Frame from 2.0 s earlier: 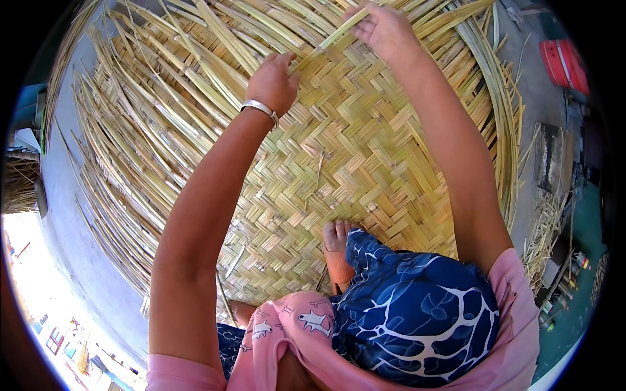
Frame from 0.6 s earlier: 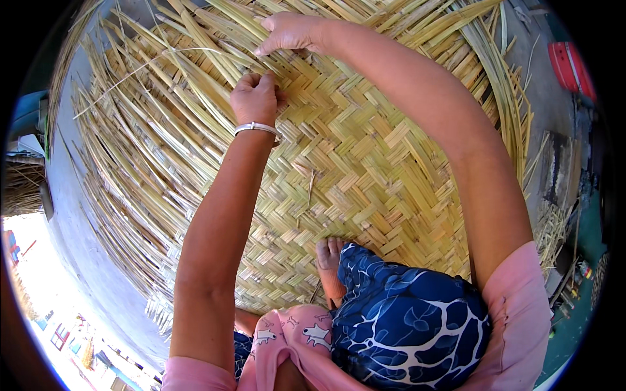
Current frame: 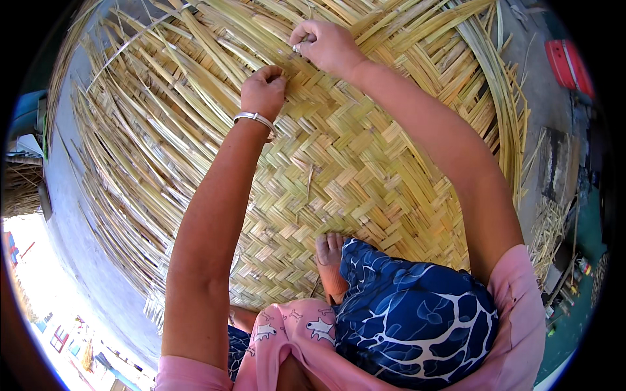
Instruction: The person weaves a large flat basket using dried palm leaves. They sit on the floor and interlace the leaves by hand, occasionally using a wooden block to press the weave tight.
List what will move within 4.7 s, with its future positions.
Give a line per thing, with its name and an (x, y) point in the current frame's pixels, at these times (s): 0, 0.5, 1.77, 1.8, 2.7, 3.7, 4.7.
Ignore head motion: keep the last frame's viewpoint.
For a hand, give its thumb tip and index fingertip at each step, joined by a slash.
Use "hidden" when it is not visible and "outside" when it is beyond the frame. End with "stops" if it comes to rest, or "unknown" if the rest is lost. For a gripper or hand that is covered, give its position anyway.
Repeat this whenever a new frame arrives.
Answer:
thin pale reed strip: (161, 20) (213, 1) (505, 21) (507, 22) (481, 79) hidden hidden
left hand: (284, 76)/(281, 72) (281, 96)/(283, 79) (282, 109)/(290, 89) (282, 109)/(290, 88) (278, 110)/(285, 84) (279, 113)/(284, 86) (284, 111)/(285, 87)
right hand: (298, 47)/(297, 41) (321, 34)/(318, 28) (525, 34)/(521, 37) (520, 35)/(516, 38) (484, 134)/(481, 139) (511, 156)/(510, 162) (409, 79)/(406, 74)

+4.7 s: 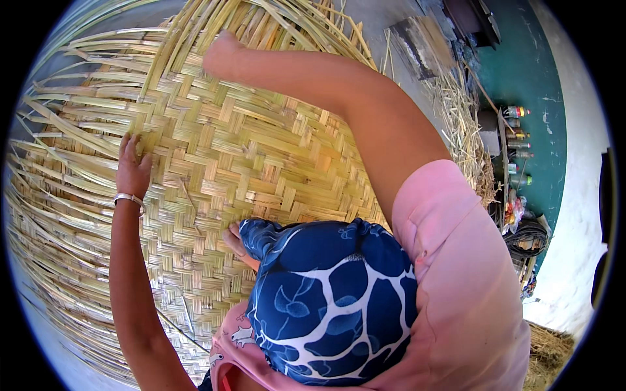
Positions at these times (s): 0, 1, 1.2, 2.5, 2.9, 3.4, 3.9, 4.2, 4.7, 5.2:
long yellow reed strip: hidden hidden hidden (349, 45) (343, 44) (263, 56) (144, 161) (94, 356) (191, 339) (141, 316)
left hand: (146, 154)/(138, 134) (246, 99)/(240, 81) (178, 167)/(169, 155) (145, 219)/(150, 218) (145, 220)/(150, 219) (145, 215)/(151, 213) (140, 181)/(134, 178) (59, 335)/(65, 331) outside (125, 370)/(117, 358)
right hand: (225, 67)/(223, 64) (200, 89)/(203, 82) (209, 59)/(208, 56) (373, 62)/(378, 67) (345, 66)/(353, 63) (275, 88)/(280, 88) (228, 276)/(200, 273) (230, 287)/(220, 286) (168, 303)/(184, 284) (123, 298)/(116, 281)

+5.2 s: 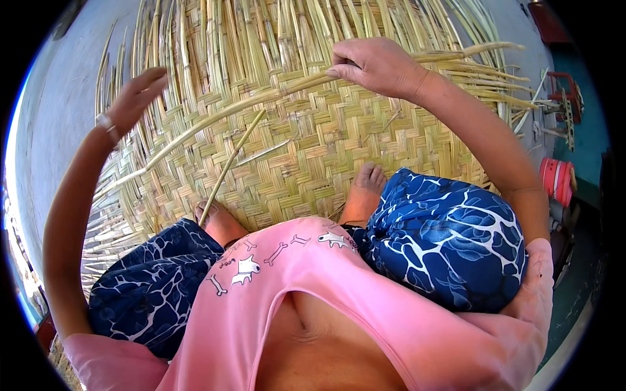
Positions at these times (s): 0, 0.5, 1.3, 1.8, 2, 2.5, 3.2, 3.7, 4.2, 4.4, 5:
long yellow reed strip: (269, 96) (270, 25) (233, 43) (248, 38) (253, 38) (262, 36) (263, 45) (267, 48) (282, 30) (309, 18) (351, 37)
left hand: (156, 85)/(159, 78) (273, 32)/(271, 37) (242, 14)/(238, 12) (252, 0)/(270, 2) (269, 1)/(290, 6) (292, 10)/(300, 14) (296, 16)/(303, 18) (304, 18)/(311, 17) (320, 19)/(318, 28) (305, 22)/(303, 29) (261, 45)/(254, 52)
right hand: (332, 71)/(343, 64) (367, 34)/(364, 21) (322, 7)/(329, 11) (317, 7)/(325, 2) (314, 7)/(317, 3) (328, 4)/(324, 3) outside outside outside outside (439, 45)/(436, 46)

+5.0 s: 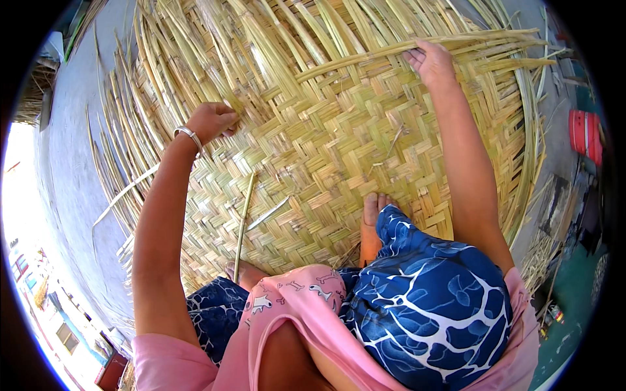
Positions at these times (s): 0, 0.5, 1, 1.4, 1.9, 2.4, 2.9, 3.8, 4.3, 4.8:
long yellow reed strip: (318, 70) (328, 63) (339, 52) (337, 51) (301, 74) (273, 96) (277, 98) (279, 98) (277, 101) (293, 96)
left hand: (235, 116)/(233, 123) (236, 123)/(233, 131) (234, 125)/(229, 130) (229, 133)/(230, 127) (238, 122)/(229, 126) (227, 125)/(220, 133) (243, 123)/(235, 135) (238, 124)/(241, 127) (251, 129)/(239, 121) (289, 123)/(274, 98)
right hand: (413, 37)/(412, 38) (391, 31)/(389, 30) (421, 24)/(420, 23) (387, 27)/(384, 31) (320, 58)/(326, 53) (306, 72)/(317, 67) (306, 74)/(320, 66) (305, 81)/(316, 74) (306, 83)/(320, 76) (309, 85)/(315, 80)

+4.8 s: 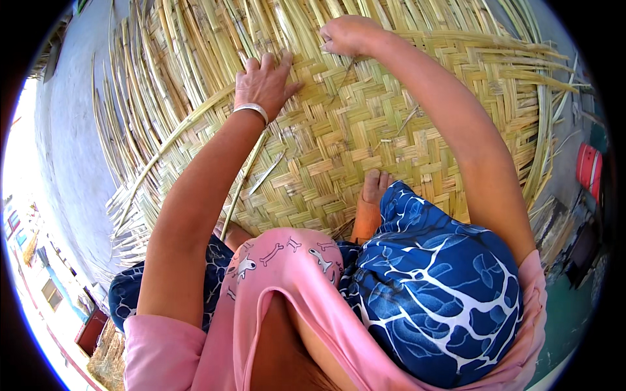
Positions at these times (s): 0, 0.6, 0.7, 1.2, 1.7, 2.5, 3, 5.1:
long yellow reed strip: (308, 56) (339, 47) (355, 44) (381, 15) outside outside outside (414, 21)
left hand: (299, 83)/(287, 54) (305, 71)/(298, 56) (323, 56)/(322, 43) (351, 40)/(336, 37) (325, 24)/(319, 32) (324, 38)/(323, 34) (325, 35)/(323, 31) (350, 76)/(338, 46)
right hand: (328, 47)/(335, 44) (382, 15)/(383, 17) (414, 22)/(412, 27) (412, 21)/(402, 21) (342, 15)/(346, 14) (328, 21)/(337, 13) (329, 19)/(334, 11) (380, 31)/(377, 27)

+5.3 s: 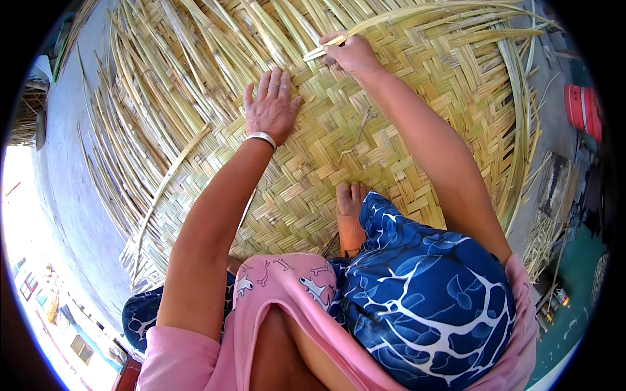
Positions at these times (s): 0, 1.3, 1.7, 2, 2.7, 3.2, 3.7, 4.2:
long yellow reed strip: (377, 22) (458, 37) (454, 48) (450, 27) (346, 19) (323, 9) (319, 10) (320, 17)
left hand: (299, 97)/(284, 71) (341, 38)/(335, 40) (338, 33)/(334, 35) (347, 35)/(343, 41) (324, 47)/(316, 45) (316, 39)/(310, 43) (319, 44)/(308, 44) (302, 35)/(299, 42)
right hand: (324, 47)/(321, 44) (368, 30)/(358, 35) (369, 32)/(354, 36) (387, 17)/(374, 19) outside/(342, 10) outside/(321, 6) outside/(301, 1) (308, 0)/(310, 8)

